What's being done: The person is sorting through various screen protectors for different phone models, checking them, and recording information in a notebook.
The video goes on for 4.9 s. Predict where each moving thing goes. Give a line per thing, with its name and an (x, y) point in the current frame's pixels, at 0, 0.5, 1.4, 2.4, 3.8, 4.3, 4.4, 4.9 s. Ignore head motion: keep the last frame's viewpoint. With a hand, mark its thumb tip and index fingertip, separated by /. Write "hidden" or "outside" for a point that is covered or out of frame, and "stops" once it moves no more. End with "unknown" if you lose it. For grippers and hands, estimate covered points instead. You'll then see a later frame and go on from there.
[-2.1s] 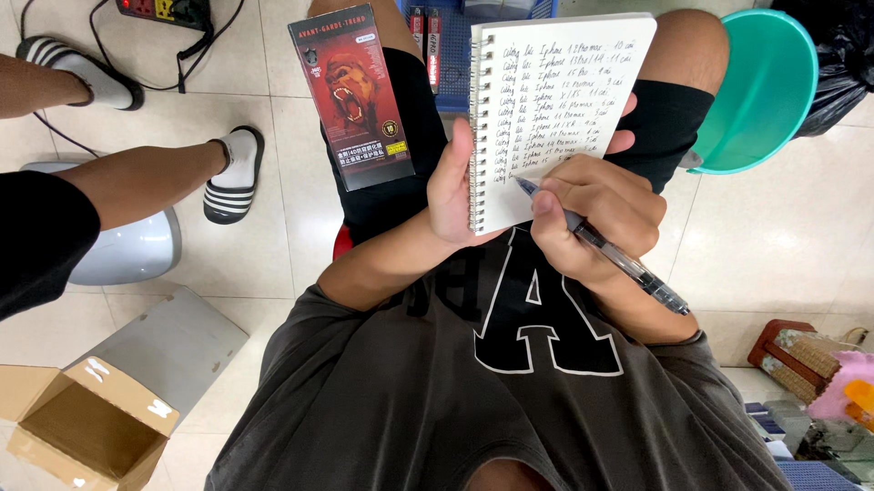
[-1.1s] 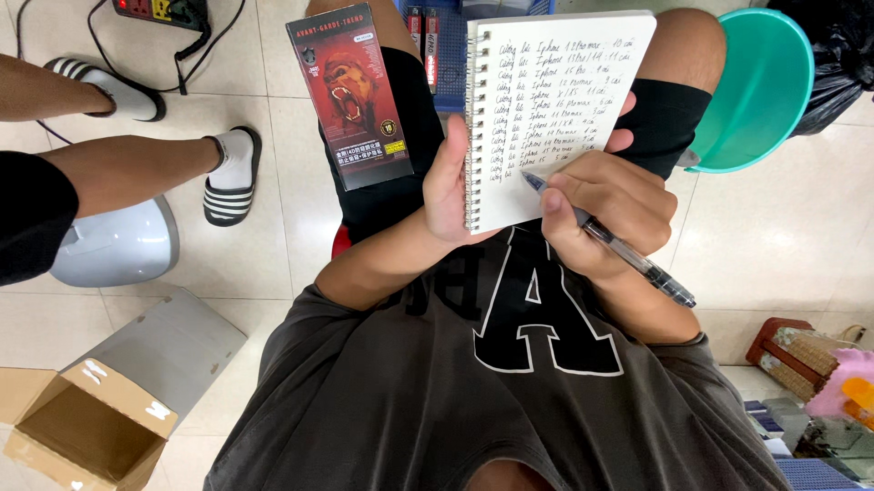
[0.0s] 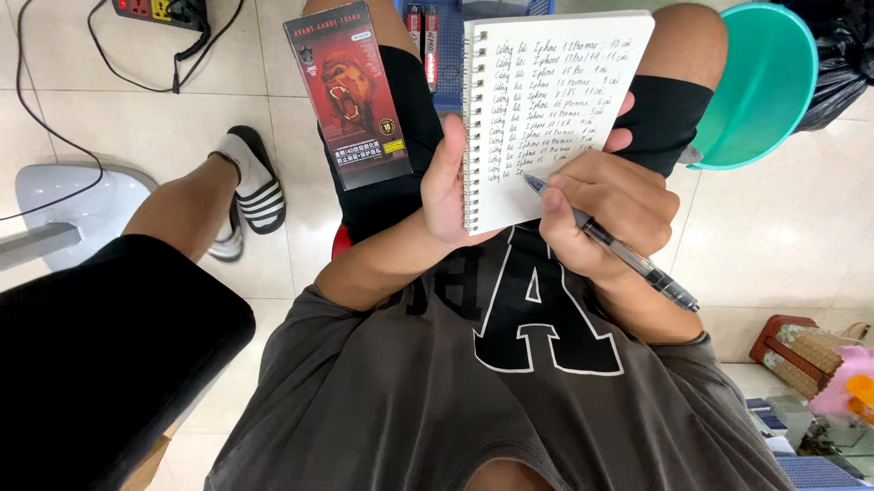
white spiral notebook: (545, 113) (544, 113) (545, 115) (534, 106) (512, 118) stops
clear and grey pen: (612, 243) (615, 242) (620, 246) (642, 222) (609, 241) stops
left hand: (455, 120)/(529, 78) (451, 120)/(541, 93) (455, 125)/(528, 84) (437, 112)/(576, 71) (409, 132)/(567, 74) stops
right hand: (543, 181)/(548, 194) (551, 181)/(564, 199) (551, 178)/(566, 202) (580, 178)/(579, 177) (543, 181)/(558, 200) stops

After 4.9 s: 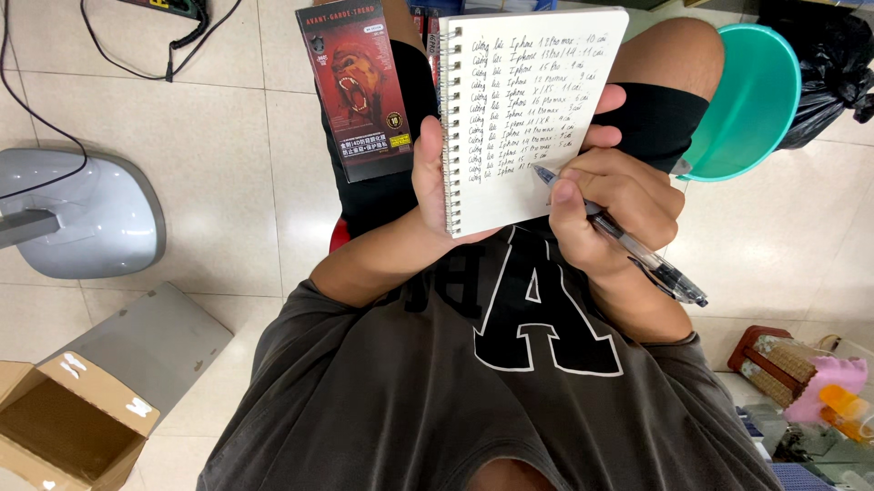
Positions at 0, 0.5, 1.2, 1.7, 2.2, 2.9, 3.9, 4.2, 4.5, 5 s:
white spiral notebook: (524, 116) (525, 119) (524, 118) (522, 118) (523, 118) (517, 114) (510, 108) (510, 115) (506, 140) (490, 146)
clear and grey pen: (621, 236) (624, 239) (625, 241) (631, 239) (631, 242) (639, 240) (657, 222) (641, 218) (659, 255) (630, 267)
left hand: (424, 122)/(576, 73) (427, 128)/(579, 81) (423, 127)/(577, 78) (424, 125)/(574, 76) (424, 125)/(573, 74) (419, 124)/(575, 75) (416, 108)/(568, 71) (413, 114)/(564, 73) (404, 148)/(576, 90) (385, 158)/(549, 88)
right hand: (562, 177)/(571, 194) (564, 176)/(578, 200) (568, 176)/(578, 198) (572, 175)/(585, 200) (576, 174)/(582, 198) (586, 176)/(586, 200) (607, 178)/(592, 179) (579, 173)/(588, 171) (586, 200)/(591, 207) (558, 203)/(572, 218)

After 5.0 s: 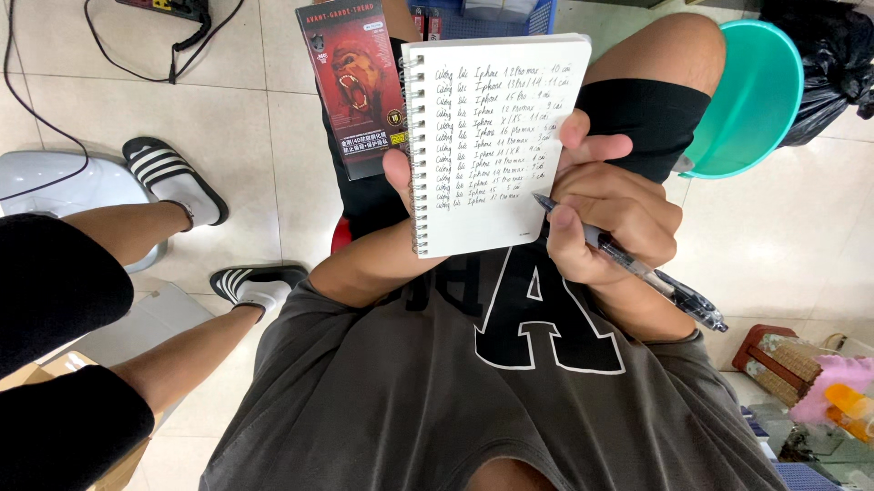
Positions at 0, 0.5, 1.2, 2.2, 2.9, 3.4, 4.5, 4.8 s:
white spiral notebook: (489, 142) (490, 140) (492, 136) (497, 137) (499, 128) (574, 118) outside outside
clear and grey pen: (630, 262) (626, 260) (634, 258) (646, 249) (671, 237) (630, 168) outside outside
red screen protector pack with roaring ape: (352, 89) (352, 89) (352, 89) (352, 89) (352, 89) (352, 89) (357, 96) (326, 73)
left hand: (384, 155)/(547, 83) (387, 154)/(541, 78) (386, 156)/(538, 81) (385, 153)/(538, 78) (392, 145)/(539, 72) (436, 121)/(577, 64) (350, 107)/(308, 69) (323, 89)/(273, 59)
right hand: (557, 198)/(572, 214) (556, 195)/(574, 216) (566, 190)/(576, 212) (575, 188)/(583, 210) (606, 186)/(605, 185) (603, 125)/(618, 140) outside outside

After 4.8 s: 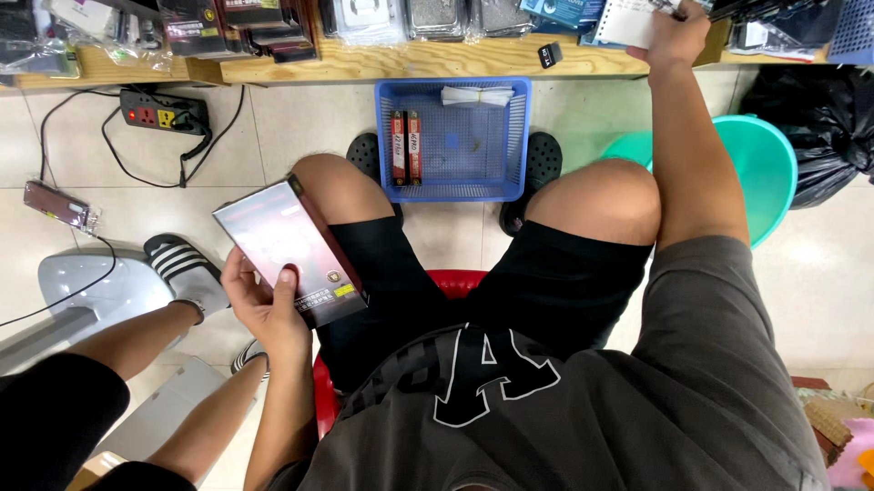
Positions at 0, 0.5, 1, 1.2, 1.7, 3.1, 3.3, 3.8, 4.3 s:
white spiral notebook: (632, 19) outside outside outside stops
red screen protector pack with roaring ape: (291, 254) (298, 247) (299, 243) (286, 229) (327, 47) hidden hidden (356, 23) (356, 23)
red screen protector pack with grey gorilla: (414, 146) (414, 146) (414, 146) (414, 146) (414, 146) (414, 146) (414, 146) (427, 142) (415, 102)
left hand: (288, 271)/(243, 248) (295, 268)/(248, 246) (297, 260)/(252, 236) (277, 243)/(239, 214) (319, 49)/(302, 29) (365, 225)/(336, 185) (386, 225)/(353, 188) (378, 216)/(349, 185) (365, 221)/(341, 191)
right hand: (654, 11)/(665, 5) (677, 14)/outside outside (619, 23)/outside (459, 199)/(451, 180) (439, 158)/(438, 142) (424, 151)/(429, 136) (428, 172)/(430, 160) (438, 124)/(437, 111)

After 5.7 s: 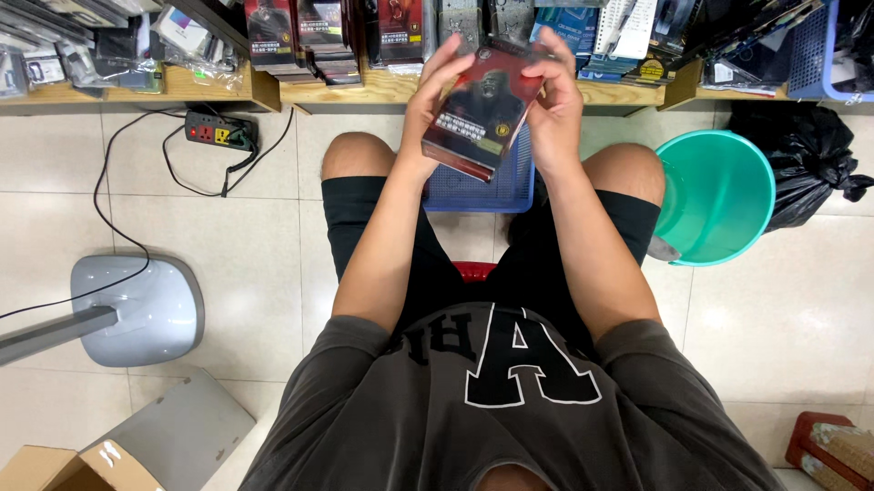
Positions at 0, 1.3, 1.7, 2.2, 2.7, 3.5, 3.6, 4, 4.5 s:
red screen protector pack with grey gorilla: (482, 108) (486, 181) (468, 182) (441, 196) (476, 266) (439, 226) (428, 210) (468, 242) (484, 257)
grey cleaning cloth: (662, 250) (655, 221) (751, 214) (594, 247) (556, 231) (532, 237) (541, 241) (459, 304) (452, 313)
left hand: (475, 101)/(468, 63) (458, 196)/(476, 149) (443, 189)/(451, 141) (406, 197)/(440, 180) (450, 275)/(489, 208) (409, 222)/(434, 177) (404, 207)/(435, 171) (417, 224)/(454, 210) (461, 228)/(500, 200)
right hand: (511, 90)/(523, 77) (657, 229)/(660, 212) (776, 227)/(767, 183) (661, 217)/(629, 161) (560, 229)/(547, 191) (574, 200)/(571, 192) (571, 205)/(571, 195) (446, 332)/(430, 278) (484, 235)/(477, 167)

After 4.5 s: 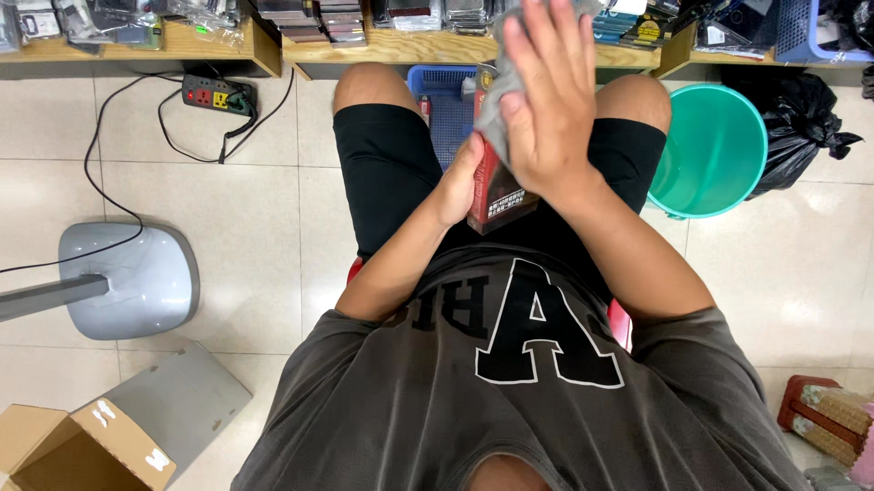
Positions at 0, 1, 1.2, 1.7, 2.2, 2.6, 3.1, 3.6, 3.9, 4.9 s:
red screen protector pack with grey gorilla: (505, 153) (479, 127) (487, 129) (457, 96) (487, 125) (467, 122) (502, 127) (498, 143) (471, 107) (509, 139)
grey cleaning cloth: (512, 82) (490, 106) (514, 84) (485, 164) (567, 64) (479, 178) (477, 190) (532, 89) (569, 102) (596, 49)
left hand: (478, 136)/(516, 113) (459, 127)/(490, 95) (464, 130)/(486, 92) (437, 120)/(405, 56) (459, 118)/(452, 68) (448, 103)/(450, 67) (444, 132)/(480, 90) (462, 145)/(496, 94) (425, 112)/(451, 84) (463, 131)/(463, 64)
right hand: (515, 98)/(508, 29) (477, 147)/(498, 61) (510, 111)/(562, 23) (496, 147)/(516, 98) (613, 49)/(604, 8) (500, 215)/(482, 165) (456, 251)/(437, 215) (543, 75)/(538, 19) (588, 134)/(594, 72) (657, 38)/outside

